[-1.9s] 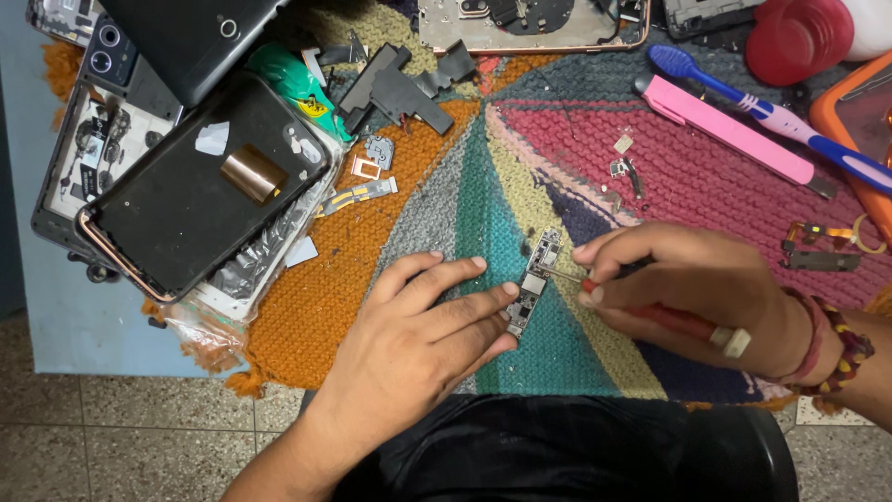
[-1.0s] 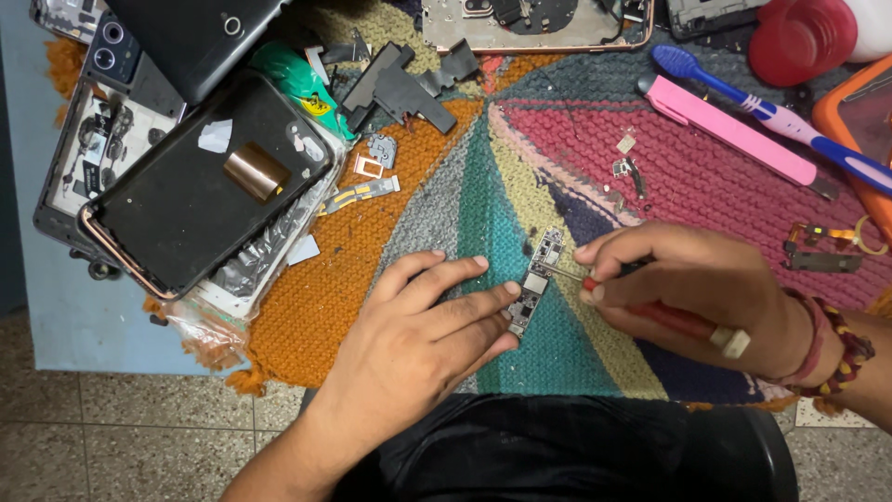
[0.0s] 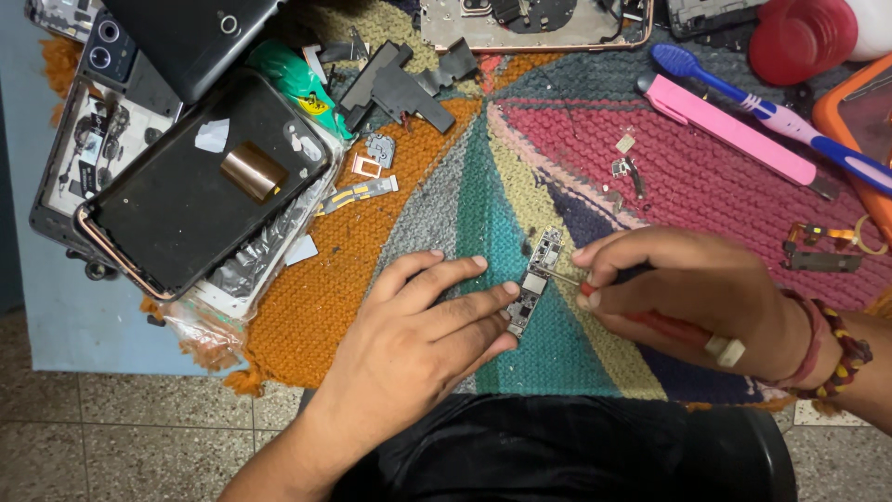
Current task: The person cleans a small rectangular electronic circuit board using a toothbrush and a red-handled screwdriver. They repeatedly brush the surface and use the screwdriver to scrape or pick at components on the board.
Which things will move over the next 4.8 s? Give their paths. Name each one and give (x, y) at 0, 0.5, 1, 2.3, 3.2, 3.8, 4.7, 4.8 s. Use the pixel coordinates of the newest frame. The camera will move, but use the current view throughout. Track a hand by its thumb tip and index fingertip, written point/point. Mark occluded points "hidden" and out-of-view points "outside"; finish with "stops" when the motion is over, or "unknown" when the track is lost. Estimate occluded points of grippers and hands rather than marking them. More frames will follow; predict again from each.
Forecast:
red-handled screwdriver: (652, 319) (653, 311) (672, 298) (676, 305) (674, 305) (678, 302) (723, 226) (740, 181)
right hand: (589, 316)/(590, 300) (589, 307)/(596, 288) (602, 298)/(610, 282) (613, 304)/(629, 295) (612, 304)/(630, 296) (616, 303)/(633, 289) (670, 236)/(687, 197) (685, 206)/(723, 133)

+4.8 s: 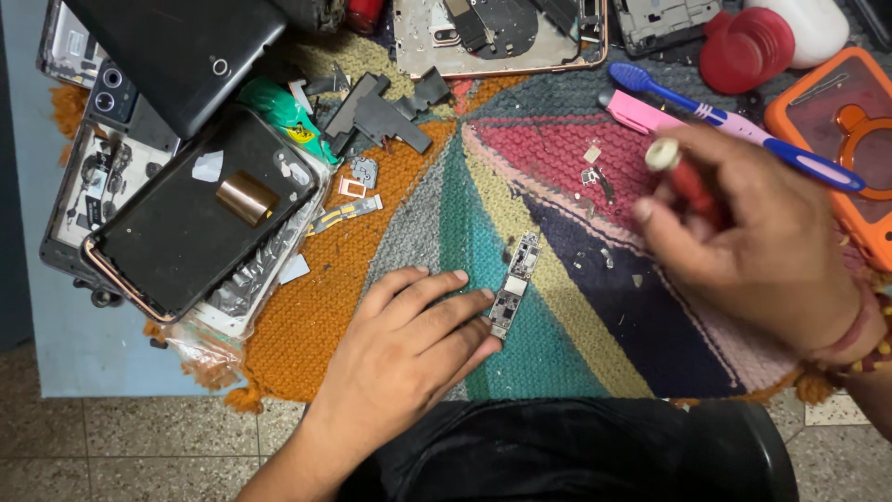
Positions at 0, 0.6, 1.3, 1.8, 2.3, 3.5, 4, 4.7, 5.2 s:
red-handled screwdriver: (693, 188) (658, 153) (651, 168) (664, 146) (691, 166) stops
blue and pink toothbrush: (733, 124) (733, 124) (733, 124) (733, 124) (745, 107) (617, 282) (621, 280) (628, 271) (623, 281)
red plastic funnel: (747, 49) (747, 49) (747, 49) (747, 49) (760, 50) (785, 46) stops
right hand: (645, 214)/(671, 145) (642, 205)/(648, 171) (626, 236)/(628, 200) (679, 172)/(681, 138) (754, 127)/(757, 103) (643, 297)/(597, 286) (655, 305)/(596, 284) (657, 296)/(605, 277) (651, 304)/(595, 283)

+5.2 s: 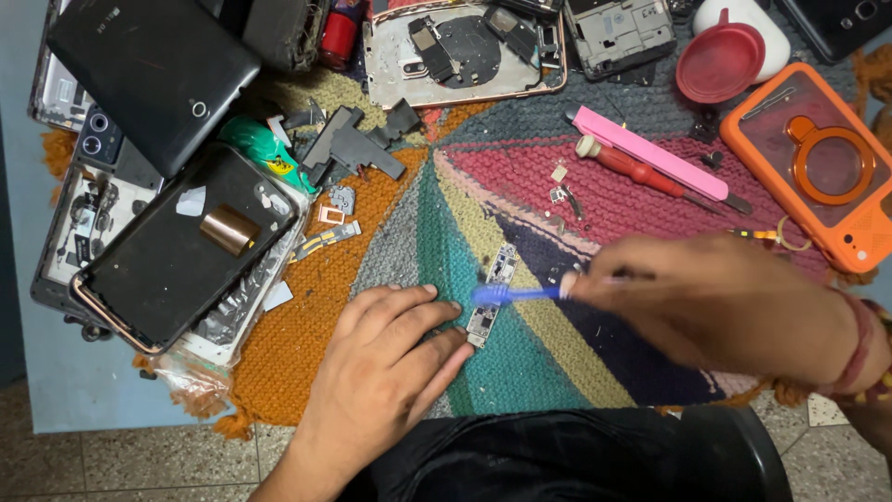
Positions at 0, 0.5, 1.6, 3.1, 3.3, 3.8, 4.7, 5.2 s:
blue and pink toothbrush: (596, 286) (603, 259) (588, 299) (599, 278) (593, 302) (597, 301) (610, 258) (595, 296)
right hand: (621, 306)/(566, 289) (623, 290)/(575, 273) (615, 308)/(563, 299) (621, 304)/(573, 292) (615, 314)/(571, 311) (627, 318)/(568, 309) (633, 286)/(585, 269) (628, 308)/(570, 295)

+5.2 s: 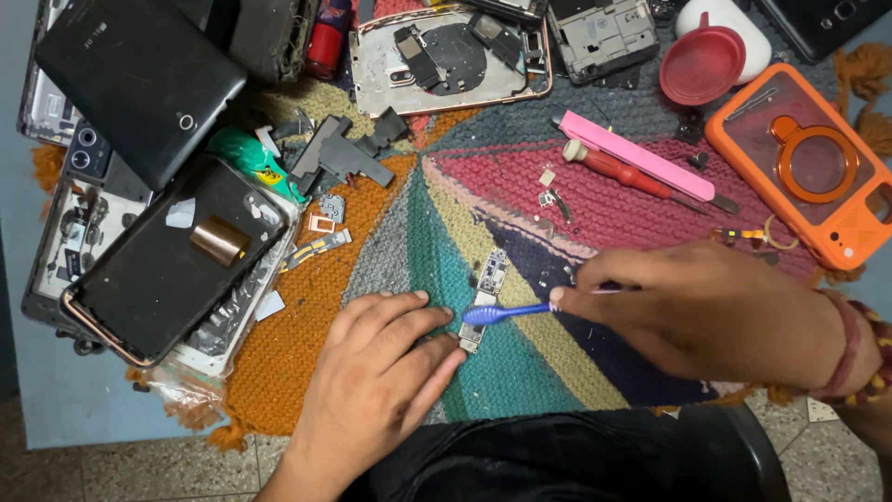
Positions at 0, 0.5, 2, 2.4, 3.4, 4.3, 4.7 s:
blue and pink toothbrush: (585, 298) (596, 261) (591, 277) (589, 283) (587, 308) (588, 308) (597, 275)
right hand: (619, 310)/(562, 298) (623, 297)/(574, 277) (618, 301)/(572, 285) (622, 306)/(567, 290) (618, 330)/(562, 314) (610, 317)/(559, 305) (617, 296)/(574, 278)

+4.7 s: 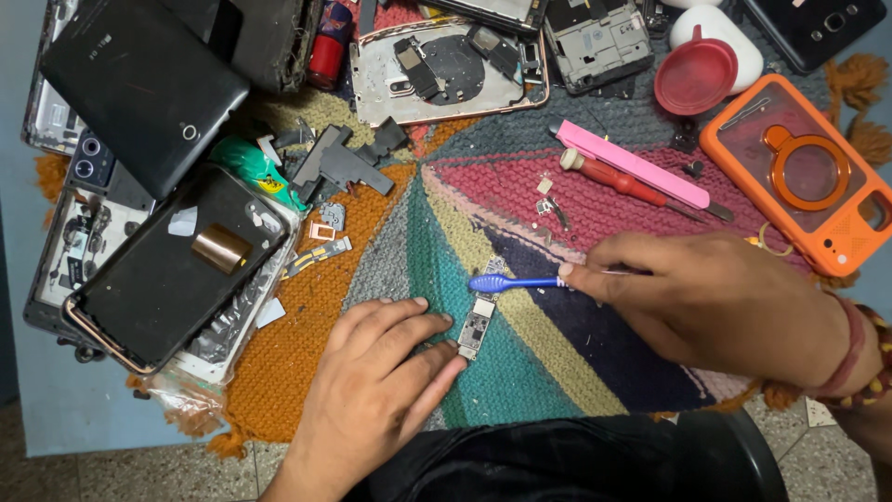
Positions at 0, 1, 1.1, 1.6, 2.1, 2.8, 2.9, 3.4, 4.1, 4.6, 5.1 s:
blue and pink toothbrush: (590, 279) (596, 265) (591, 270) (586, 293) (591, 276) (589, 284) (586, 296) (589, 280) (592, 275) (584, 297) (588, 289)
right hand: (610, 300)/(568, 283) (619, 293)/(579, 274) (615, 296)/(574, 277) (611, 312)/(566, 294) (616, 306)/(571, 294) (613, 303)/(563, 287) (608, 310)/(558, 301) (616, 301)/(574, 287) (613, 301)/(568, 283) (605, 318)/(558, 303) (614, 308)/(569, 294)

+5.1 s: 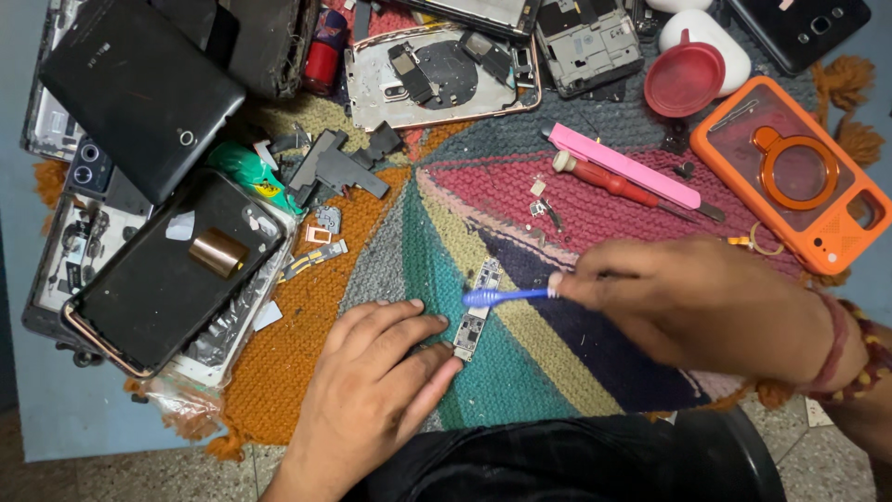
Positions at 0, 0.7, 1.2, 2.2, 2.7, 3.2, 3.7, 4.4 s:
blue and pink toothbrush: (583, 287) (568, 324) (576, 323) (576, 325) (573, 319) (597, 226) (602, 206) (602, 217)
left hand: (456, 371)/(444, 354) (457, 371)/(443, 355) (456, 371)/(444, 354) (454, 374)/(447, 356) (453, 374)/(446, 356) (452, 372)/(446, 355) (450, 375)/(456, 344) (462, 391)/(461, 362)
right hand: (608, 306)/(564, 292) (599, 346)/(538, 331) (605, 343)/(556, 335) (605, 347)/(557, 337) (589, 329)/(549, 322) (621, 250)/(578, 220) (615, 213)/(611, 179) (640, 213)/(641, 175)

